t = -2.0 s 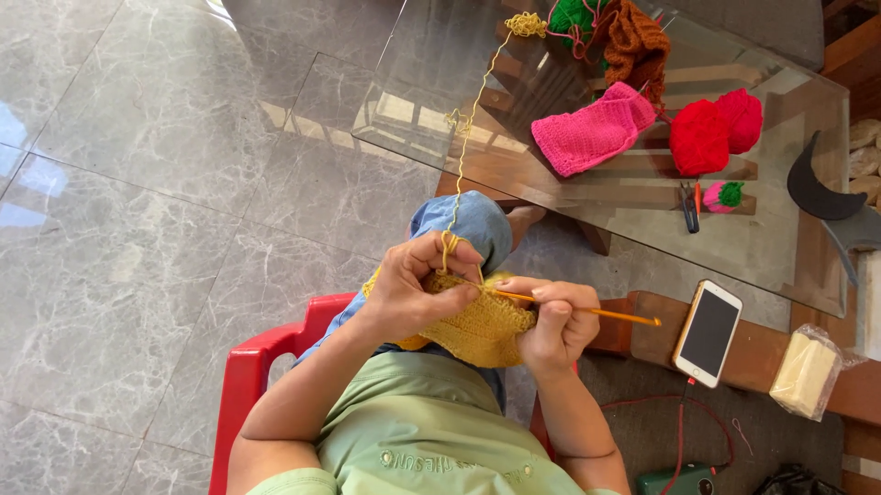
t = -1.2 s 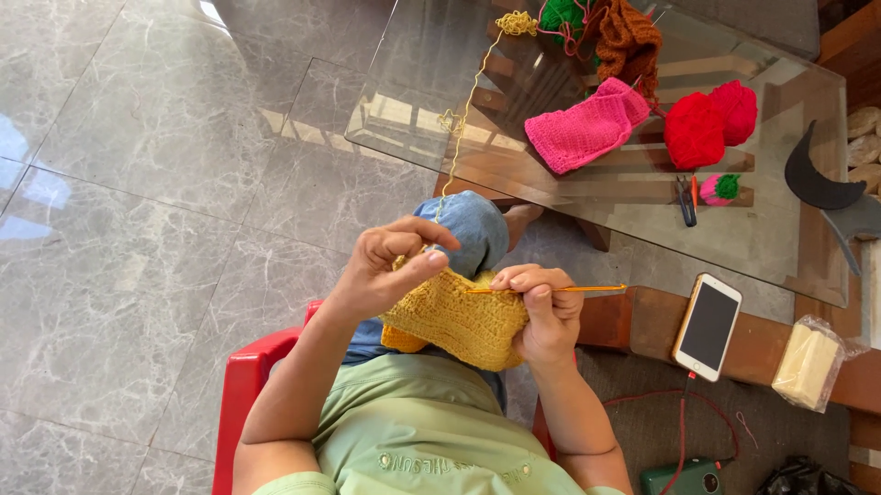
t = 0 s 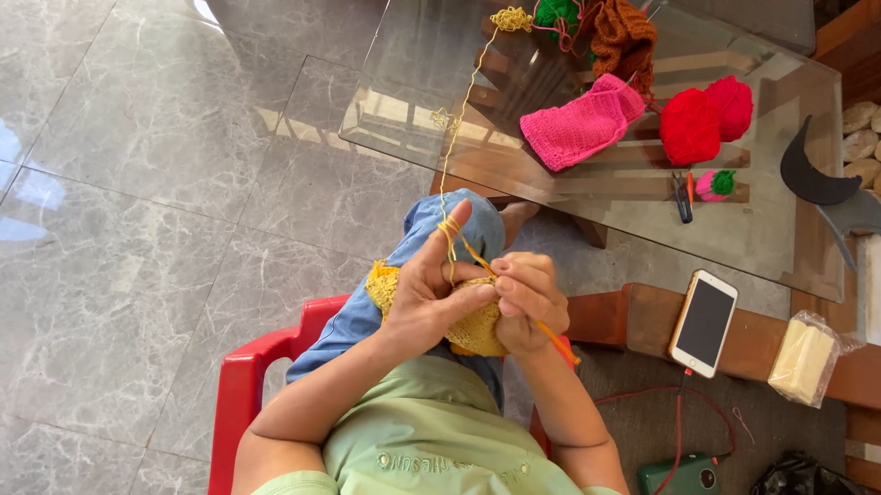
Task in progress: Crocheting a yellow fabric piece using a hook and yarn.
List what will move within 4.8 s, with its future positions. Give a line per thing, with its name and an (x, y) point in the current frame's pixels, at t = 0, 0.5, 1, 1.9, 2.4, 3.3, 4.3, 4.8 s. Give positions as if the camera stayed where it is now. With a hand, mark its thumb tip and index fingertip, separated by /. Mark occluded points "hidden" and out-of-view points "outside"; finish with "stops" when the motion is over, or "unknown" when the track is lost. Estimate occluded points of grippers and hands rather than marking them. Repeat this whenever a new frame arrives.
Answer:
orange crochet hook: (523, 308) (560, 321) (549, 340) (565, 287) (551, 273) (550, 300) (550, 311) (534, 309)
left hand: (489, 290)/(461, 208) (477, 291)/(475, 233) (466, 289)/(479, 238) (477, 293)/(484, 249) (463, 278)/(462, 283) (442, 300)/(466, 202) (485, 305)/(423, 190) (493, 304)/(438, 195)
right hand: (502, 308)/(496, 284) (549, 321)/(525, 306) (528, 336)/(516, 318) (573, 285)/(547, 288) (557, 270)/(531, 276) (556, 297)/(528, 304) (534, 318)/(513, 293) (511, 309)/(496, 287)

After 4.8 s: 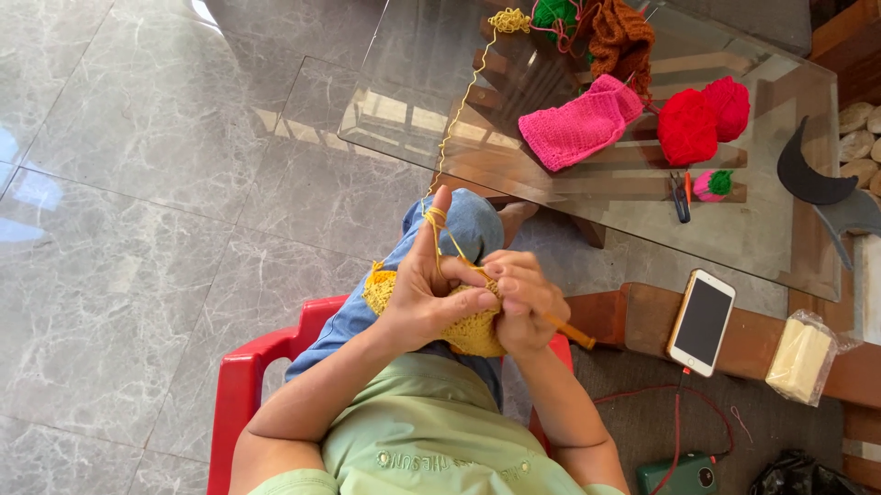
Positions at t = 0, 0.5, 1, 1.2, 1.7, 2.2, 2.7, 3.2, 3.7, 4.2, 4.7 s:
orange crochet hook: (534, 308) (566, 314) (563, 302) (547, 283) (515, 315) (541, 276) (548, 285) (555, 302) (545, 315) (535, 302) (551, 296)
left hand: (494, 303)/(438, 195) (483, 307)/(445, 197) (460, 327)/(489, 229) (463, 325)/(487, 232) (480, 300)/(451, 202) (466, 301)/(464, 224) (455, 295)/(462, 221) (466, 284)/(427, 196) (466, 257)/(428, 189) (462, 258)/(421, 194) (462, 253)/(423, 197)
right hand: (511, 308)/(497, 286) (552, 310)/(529, 298) (558, 309)/(527, 307) (550, 285)/(520, 294) (493, 310)/(493, 293) (548, 273)/(520, 280) (535, 285)/(513, 289) (548, 301)/(527, 285) (540, 313)/(524, 292) (524, 298)/(508, 277) (551, 300)/(522, 287)

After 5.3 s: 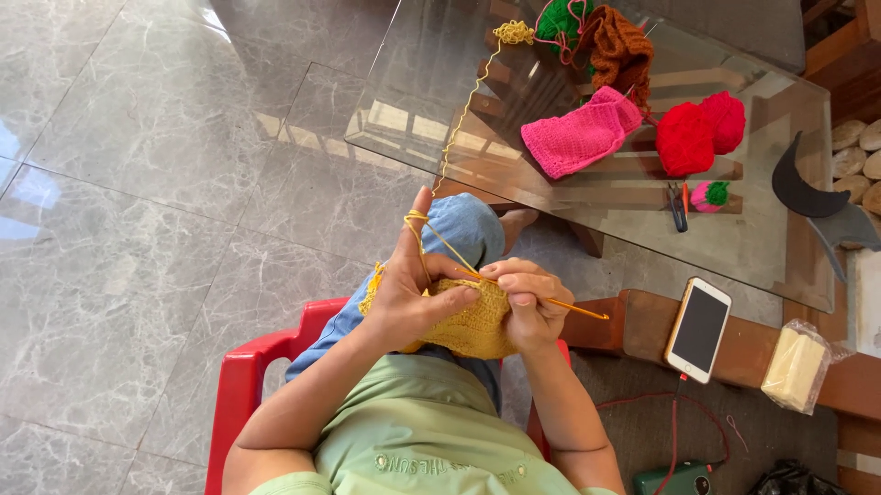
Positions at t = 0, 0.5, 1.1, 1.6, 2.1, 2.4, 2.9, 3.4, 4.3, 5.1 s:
orange crochet hook: (540, 296) (533, 288) (551, 287) (520, 310) (564, 303) (526, 313) (535, 291) (564, 301) (528, 294) (561, 325)
left hand: (474, 296)/(419, 194) (484, 299)/(450, 202) (459, 292)/(447, 208) (484, 295)/(461, 210) (473, 293)/(469, 221) (483, 294)/(465, 209) (481, 296)/(447, 202) (473, 307)/(471, 226) (490, 288)/(466, 213) (461, 299)/(480, 238)
right hand: (519, 299)/(500, 285) (527, 287)/(510, 277) (542, 287)/(521, 286) (496, 305)/(494, 290) (559, 306)/(531, 302) (502, 304)/(497, 292) (525, 296)/(501, 278) (564, 301)/(537, 301) (513, 296)/(502, 276) (547, 322)/(526, 311)

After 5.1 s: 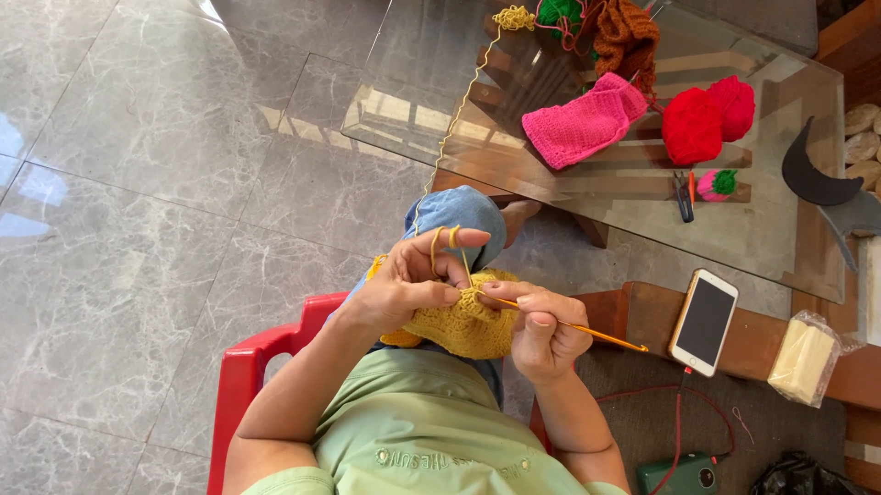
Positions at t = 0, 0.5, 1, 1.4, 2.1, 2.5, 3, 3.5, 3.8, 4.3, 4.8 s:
orange crochet hook: (562, 322) (554, 305) (531, 272) (512, 312) (548, 280) (512, 323) (544, 330) (529, 289) (513, 293) (554, 309) (565, 285)
left hand: (459, 295)/(478, 233) (457, 314)/(497, 265) (479, 292)/(477, 233) (463, 284)/(454, 216) (462, 299)/(462, 233) (455, 276)/(456, 231) (470, 291)/(464, 222) (481, 289)/(475, 224) (481, 280)/(466, 209) (474, 284)/(456, 203) (473, 293)/(473, 226)
right hand: (546, 319)/(525, 307) (548, 312)/(521, 305) (535, 270)/(512, 275) (490, 296)/(490, 279) (543, 280)/(519, 279) (480, 311)/(480, 297) (521, 327)/(513, 304) (512, 284)/(498, 278) (482, 280)/(485, 269) (531, 298)/(517, 285) (564, 283)/(539, 283)

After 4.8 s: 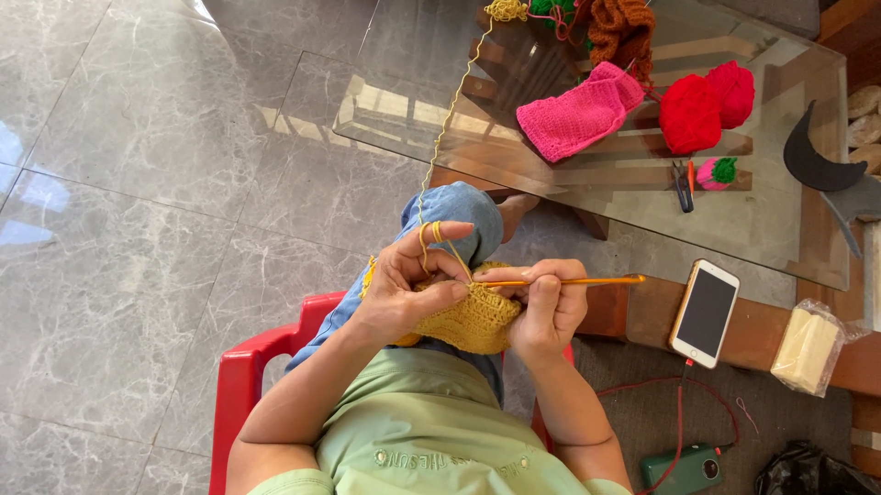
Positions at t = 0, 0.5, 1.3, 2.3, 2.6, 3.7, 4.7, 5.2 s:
orange crochet hook: (559, 282) (564, 289) (535, 271) (553, 293) (556, 302) (521, 276) (526, 318) (552, 276)
left hand: (467, 292)/(465, 224) (467, 288)/(469, 233) (440, 287)/(442, 205) (469, 274)/(437, 197) (457, 287)/(453, 207) (474, 285)/(450, 202) (484, 307)/(447, 198) (464, 306)/(451, 216)
right hand: (558, 280)/(533, 281) (561, 284)/(538, 285) (531, 265)/(513, 266) (541, 288)/(521, 271) (547, 299)/(523, 285) (509, 271)/(492, 266) (502, 312)/(505, 293) (554, 280)/(529, 282)

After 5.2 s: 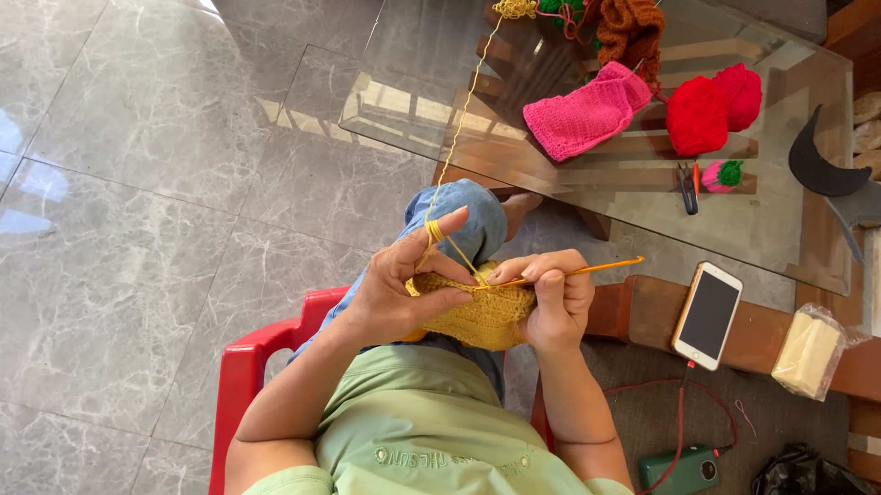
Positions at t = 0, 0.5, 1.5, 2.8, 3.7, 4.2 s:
orange crochet hook: (559, 274) (512, 322) (518, 310) (551, 286) (546, 287) (509, 286)
left hand: (470, 301)/(459, 211) (484, 286)/(454, 199) (478, 287)/(469, 217) (472, 287)/(464, 254) (492, 310)/(432, 173) (490, 282)/(420, 177)
right hand: (561, 277)/(536, 279) (484, 307)/(490, 291) (486, 302)/(488, 290) (540, 285)/(516, 284) (545, 287)/(520, 286) (482, 287)/(490, 271)

